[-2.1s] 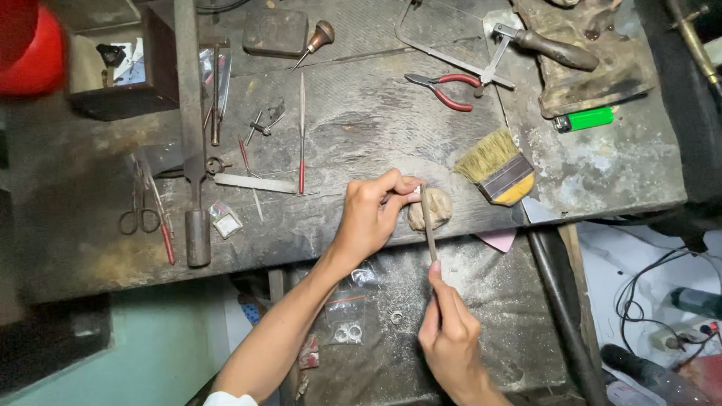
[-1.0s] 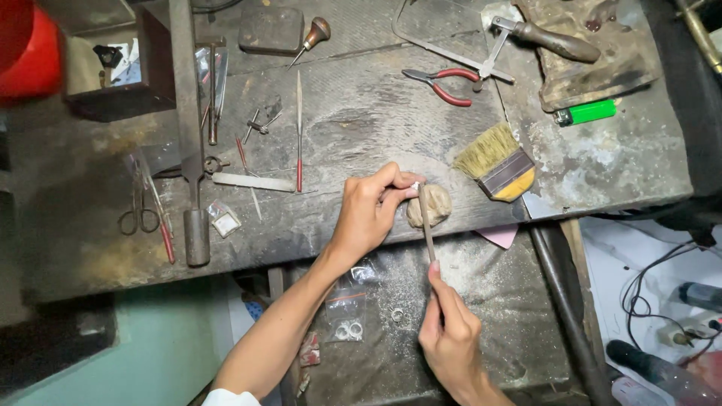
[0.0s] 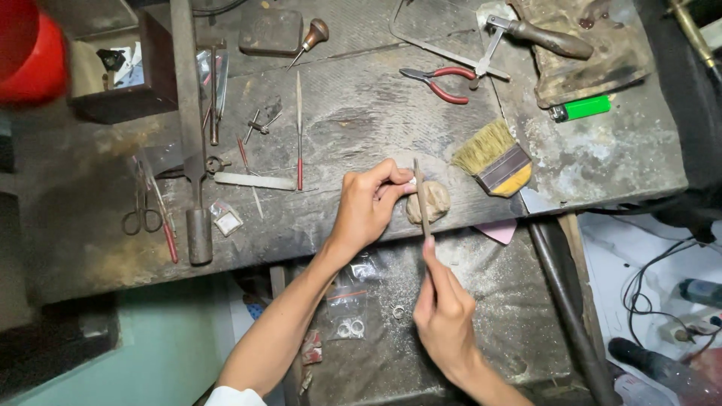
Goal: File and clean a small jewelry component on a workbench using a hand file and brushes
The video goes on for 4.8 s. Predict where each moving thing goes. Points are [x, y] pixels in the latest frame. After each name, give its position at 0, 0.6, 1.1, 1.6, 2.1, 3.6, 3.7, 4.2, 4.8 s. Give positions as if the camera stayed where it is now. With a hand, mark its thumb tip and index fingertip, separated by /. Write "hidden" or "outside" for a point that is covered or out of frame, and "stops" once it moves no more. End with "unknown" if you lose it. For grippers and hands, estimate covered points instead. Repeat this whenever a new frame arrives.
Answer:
metal hand file with dark handle: [423, 210] [427, 230] [423, 223] [423, 208] [424, 199] [418, 184] [427, 213] [430, 221] [419, 188]
right hand: [430, 276]/[430, 247] [434, 290]/[430, 264] [430, 289]/[430, 256] [429, 274]/[421, 246] [427, 259]/[425, 231] [434, 256]/[423, 210] [447, 293]/[434, 243] [449, 303]/[436, 248] [433, 262]/[427, 207]

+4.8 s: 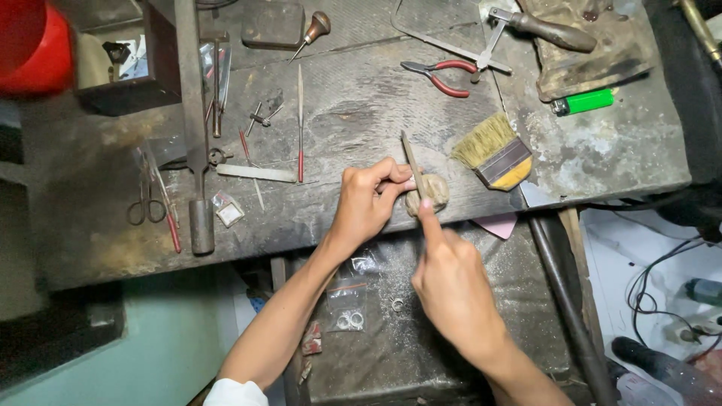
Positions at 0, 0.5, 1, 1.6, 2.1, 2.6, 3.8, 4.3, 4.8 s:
metal hand file with dark handle: [419, 180] [417, 174] [414, 167] [427, 203] [423, 187] [422, 186] [419, 181] [422, 192] [425, 204]
right hand: [433, 254]/[427, 199] [438, 246]/[424, 184] [430, 231]/[419, 187] [447, 280]/[435, 224] [440, 261]/[430, 207] [437, 263]/[429, 208] [436, 255]/[423, 215] [432, 265]/[429, 222] [437, 276]/[431, 236]

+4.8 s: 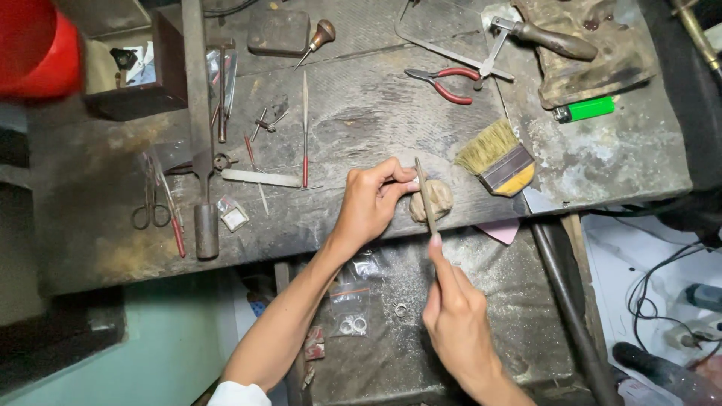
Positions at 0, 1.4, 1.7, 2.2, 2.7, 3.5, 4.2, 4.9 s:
metal hand file with dark handle: [429, 209] [435, 204] [431, 212] [427, 201] [425, 189] [427, 219] [423, 180] [423, 178]
right hand: [441, 281]/[435, 240] [453, 267]/[451, 240] [439, 275]/[435, 252] [434, 266]/[432, 237] [436, 260]/[431, 223] [433, 285]/[430, 257] [432, 249]/[427, 214] [431, 245]/[427, 214]

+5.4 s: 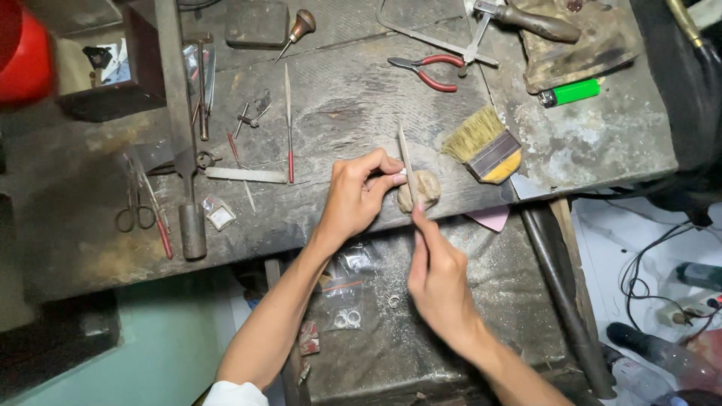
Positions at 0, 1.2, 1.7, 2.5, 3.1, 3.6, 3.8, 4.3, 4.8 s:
metal hand file with dark handle: [411, 177] [415, 191] [417, 197] [413, 203] [408, 214] [411, 200] [405, 154] [409, 166] [409, 172]
right hand: [423, 242]/[412, 215] [431, 261]/[422, 226] [429, 264]/[425, 228] [416, 268]/[409, 240] [407, 275]/[401, 256] [412, 262]/[411, 236] [416, 210]/[408, 180] [417, 229]/[411, 199] [423, 236]/[412, 212]

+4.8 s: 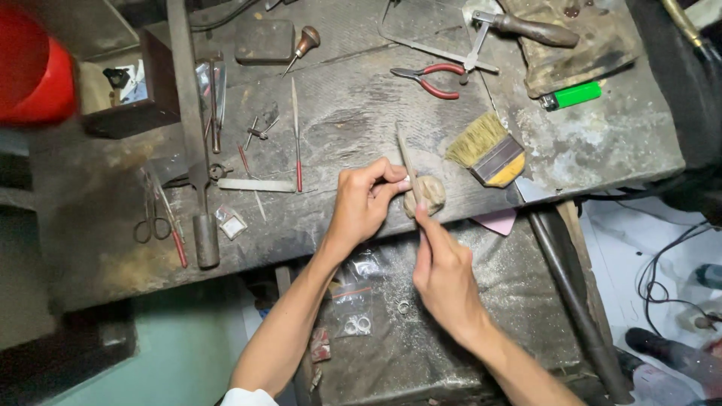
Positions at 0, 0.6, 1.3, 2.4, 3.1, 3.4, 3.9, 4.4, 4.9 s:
metal hand file with dark handle: [413, 176] [423, 224] [406, 166] [417, 196] [413, 179] [422, 221] [420, 226] [430, 207] [429, 182]
right hand: [428, 238]/[417, 215] [431, 285]/[429, 256] [427, 221]/[411, 200] [424, 263]/[424, 229] [428, 255]/[420, 210] [431, 284]/[429, 255] [429, 289]/[426, 263] [439, 276]/[442, 246] [443, 253]/[433, 227]

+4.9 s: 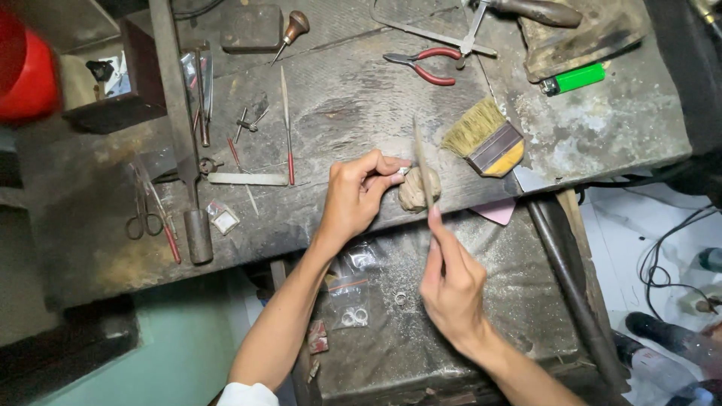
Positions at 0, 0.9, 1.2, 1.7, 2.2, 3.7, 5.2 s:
metal hand file with dark handle: [425, 174] [398, 149] [419, 223] [416, 220] [413, 222] [403, 163] [424, 142]
small silver jewelry piece: [403, 170] [402, 173] [403, 173] [404, 172] [402, 173] [402, 174] [434, 239]
left hand: [403, 176]/[395, 177] [404, 176]/[394, 179] [400, 177]/[392, 184] [402, 177]/[393, 184] [400, 177]/[390, 187] [404, 177]/[394, 179] [432, 238]/[432, 235]
right hand: [439, 247]/[429, 221] [420, 212]/[402, 180] [430, 284]/[425, 258] [422, 282]/[418, 257] [416, 285]/[411, 260] [423, 216]/[407, 194] [443, 236]/[445, 248]

